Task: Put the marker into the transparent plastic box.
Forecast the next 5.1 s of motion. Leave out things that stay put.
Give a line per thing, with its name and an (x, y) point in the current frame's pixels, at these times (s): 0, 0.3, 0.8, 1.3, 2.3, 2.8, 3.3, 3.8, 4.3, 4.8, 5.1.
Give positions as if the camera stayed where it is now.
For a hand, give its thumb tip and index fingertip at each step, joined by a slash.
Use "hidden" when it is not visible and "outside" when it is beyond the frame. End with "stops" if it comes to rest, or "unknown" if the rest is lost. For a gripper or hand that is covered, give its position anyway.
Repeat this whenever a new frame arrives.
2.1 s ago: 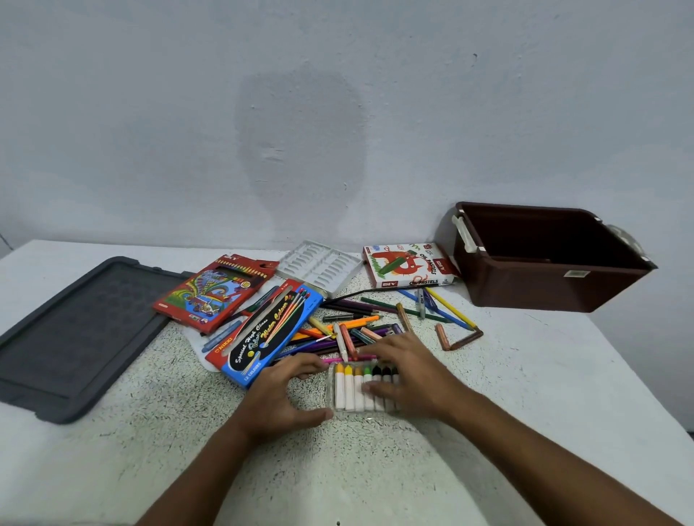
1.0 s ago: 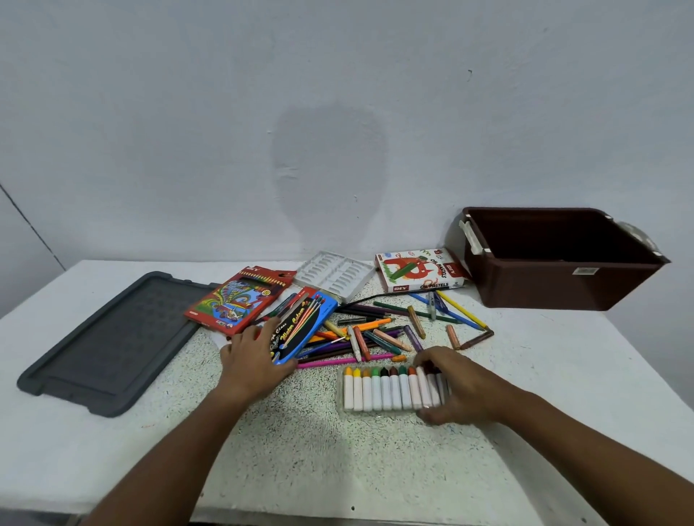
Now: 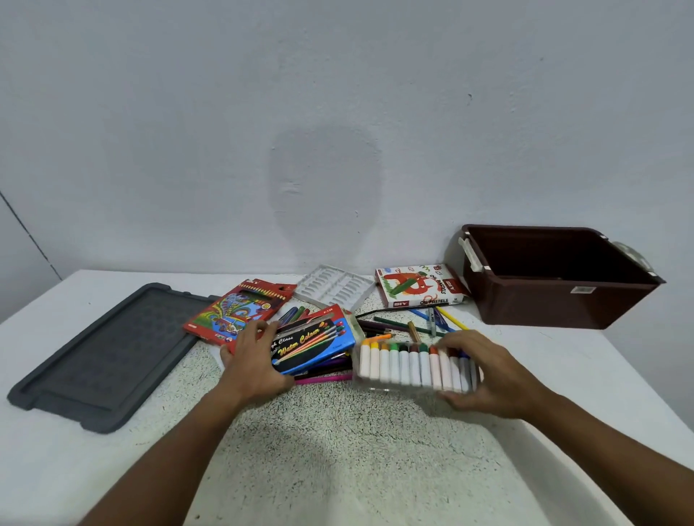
clear tray of white markers: (415, 368) (430, 328) (429, 320) (428, 311) (438, 301) (432, 302) (429, 306) (406, 313) (410, 308) hidden hidden
blue and red Water Colour box: (305, 344) (311, 341) (320, 331) (324, 314) (327, 310) (320, 311) (313, 311) (337, 308) (342, 311) (354, 307) (355, 299)
left hand: (294, 379)/(279, 318) (298, 378)/(291, 317) (308, 368)/(304, 308) (326, 346)/(305, 290) (321, 351)/(313, 290) (304, 350)/(307, 290) (288, 345)/(301, 286) (321, 340)/(322, 273) (332, 344)/(320, 279) (345, 341)/(333, 274) (341, 335)/(332, 269)
right hand: (438, 395)/(433, 345) (445, 358)/(448, 310) (446, 351)/(444, 301) (446, 336)/(443, 292) (457, 329)/(459, 280) (453, 330)/(450, 280) (452, 334)/(443, 282) (420, 339)/(416, 285) (405, 330)/(409, 266) (404, 302)/(408, 269) (431, 289)/(422, 281)

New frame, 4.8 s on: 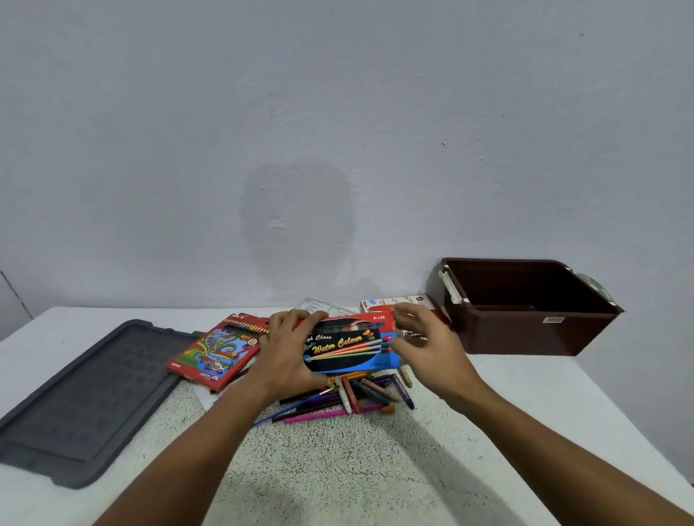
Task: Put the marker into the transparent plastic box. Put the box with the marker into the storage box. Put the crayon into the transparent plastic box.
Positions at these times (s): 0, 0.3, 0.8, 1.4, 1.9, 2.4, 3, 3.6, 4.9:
blue and red Water Colour box: (343, 344) (344, 336) (368, 316) (448, 254) (515, 280) (505, 300) (504, 305) (485, 299) (499, 307)
translucent white slotted crayon tray: (323, 306) (323, 306) (323, 306) (323, 306) (323, 306) (323, 306) (323, 306) (319, 317) (361, 339)
left hand: (334, 378)/(321, 310) (330, 372)/(321, 305) (355, 350)/(343, 293) (440, 288)/(410, 240) (497, 298)/(483, 258) (480, 310)/(470, 295) (485, 314)/(473, 314) (382, 304)/(381, 302) (331, 363)/(328, 362)
right hand: (390, 338)/(393, 305) (415, 324)/(407, 316) (422, 314)/(420, 303) (494, 260)/(493, 245) (541, 294)/(546, 281) (527, 315)/(516, 301) (518, 319)/(515, 316) (487, 289)/(489, 293) (384, 320)/(387, 315)

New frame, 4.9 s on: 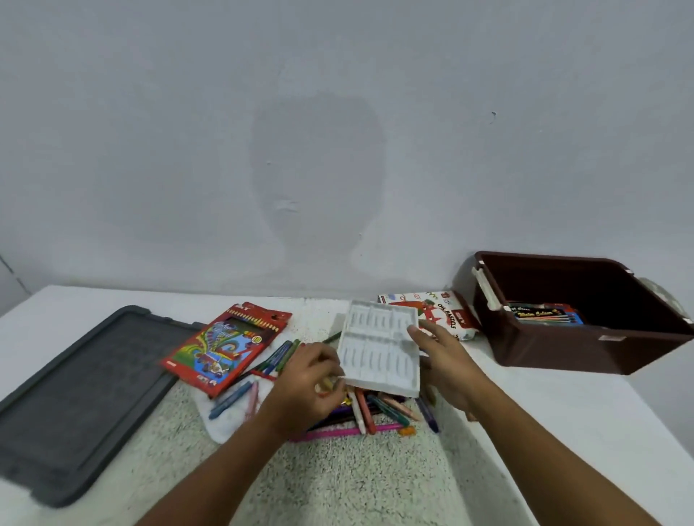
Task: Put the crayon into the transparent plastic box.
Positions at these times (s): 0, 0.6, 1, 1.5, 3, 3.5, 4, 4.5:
translucent white slotted crayon tray: (380, 347) (361, 490) (363, 518) outside (381, 516) stops
white crayon: (357, 412) (357, 412) (357, 412) (372, 402) (423, 471) (424, 476) stops
left hand: (344, 379)/(340, 376) (341, 430)/(332, 396) (329, 441)/(327, 432) (331, 448)/(331, 444) (347, 452)/(337, 450) (345, 453)/(338, 448) stops
right hand: (408, 329)/(411, 320) (407, 437)/(392, 416) (383, 426)/(356, 410) (390, 433)/(370, 408) (418, 459)/(407, 438) (418, 468)/(403, 441) (417, 441)/(410, 424) (410, 399)/(408, 390)

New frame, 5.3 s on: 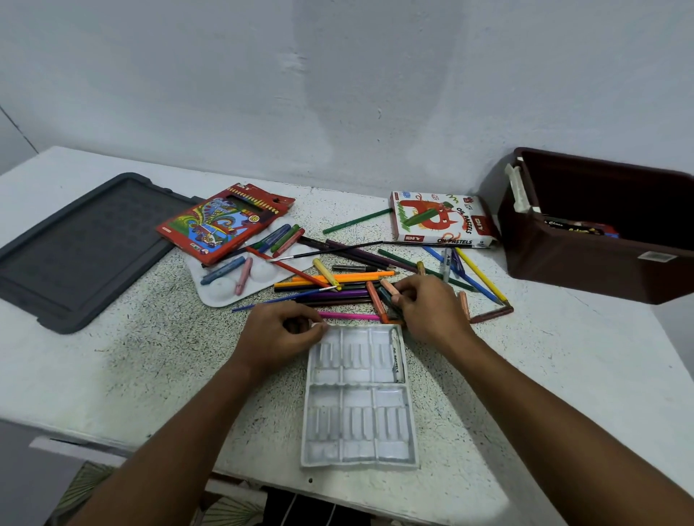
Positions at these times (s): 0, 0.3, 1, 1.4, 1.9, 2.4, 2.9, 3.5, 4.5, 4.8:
peach crayon: (390, 289) (397, 282) (388, 353) (387, 360) (388, 362) (398, 377) stops
red crayon: (376, 302) (376, 302) (376, 302) (376, 302) (376, 302) (376, 302) (373, 298) (395, 334) (387, 363) (386, 364)
left hand: (327, 323)/(324, 320) (326, 323)/(324, 321) (325, 322)/(323, 318) (326, 322)/(321, 319) (327, 323)/(318, 326) (328, 326)/(322, 327) (325, 327)/(324, 322) (343, 375)/(340, 321) (345, 387)/(341, 328) (345, 387)/(342, 327)
right hand: (396, 291)/(393, 284) (414, 279)/(398, 267) (408, 353)/(379, 350) (406, 356)/(378, 351) (390, 364)/(385, 354) (395, 337)/(387, 329) (373, 297)/(379, 290) (409, 328)/(394, 321) (384, 374)/(383, 352) (384, 373)/(384, 355)

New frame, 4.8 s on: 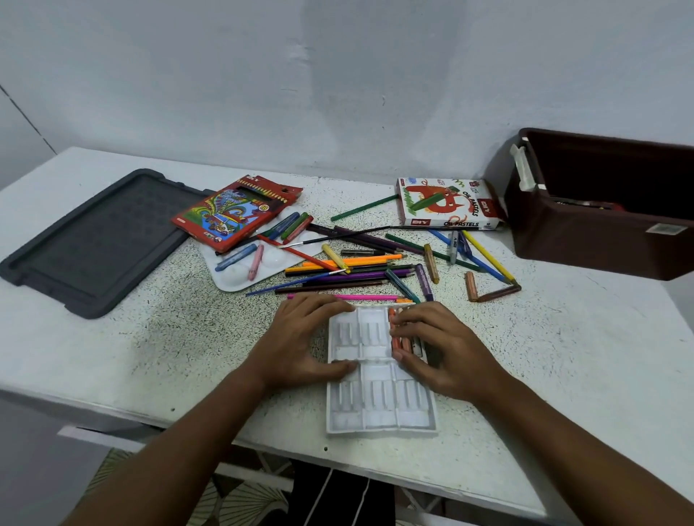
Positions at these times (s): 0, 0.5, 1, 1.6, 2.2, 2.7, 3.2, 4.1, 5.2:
dark green crayon: (402, 286) (402, 286) (396, 275) (393, 335) (388, 329) (388, 330) (390, 335) stops
purple crayon: (424, 282) (424, 282) (424, 282) (424, 282) (424, 282) (424, 282) (422, 275) (393, 329) (378, 331)
right hand: (393, 348)/(393, 332) (413, 289)/(408, 279) (402, 280)/(403, 273) (423, 350)/(393, 324) (397, 344)/(387, 331) (400, 338)/(389, 329) (422, 281)/(429, 280) (401, 329)/(387, 316) (383, 339)/(378, 331)

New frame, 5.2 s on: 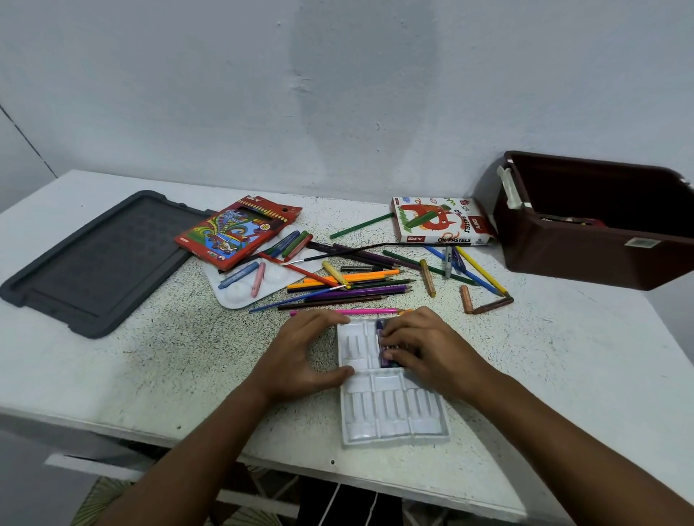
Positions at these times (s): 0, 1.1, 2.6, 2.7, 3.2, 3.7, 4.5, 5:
ochre crayon: (427, 278) (424, 272) (374, 349) (375, 349) stops
gray crayon: (448, 262) (448, 262) (448, 262) (448, 262) (448, 262) (448, 262) (441, 256) (437, 253)
right hand: (385, 352)/(379, 344) (423, 280)/(433, 277) (385, 338)/(364, 332) (386, 338)/(365, 333) (391, 345)/(372, 341) (406, 316)/(388, 311) (437, 261)/(448, 258) (446, 259)/(443, 252)

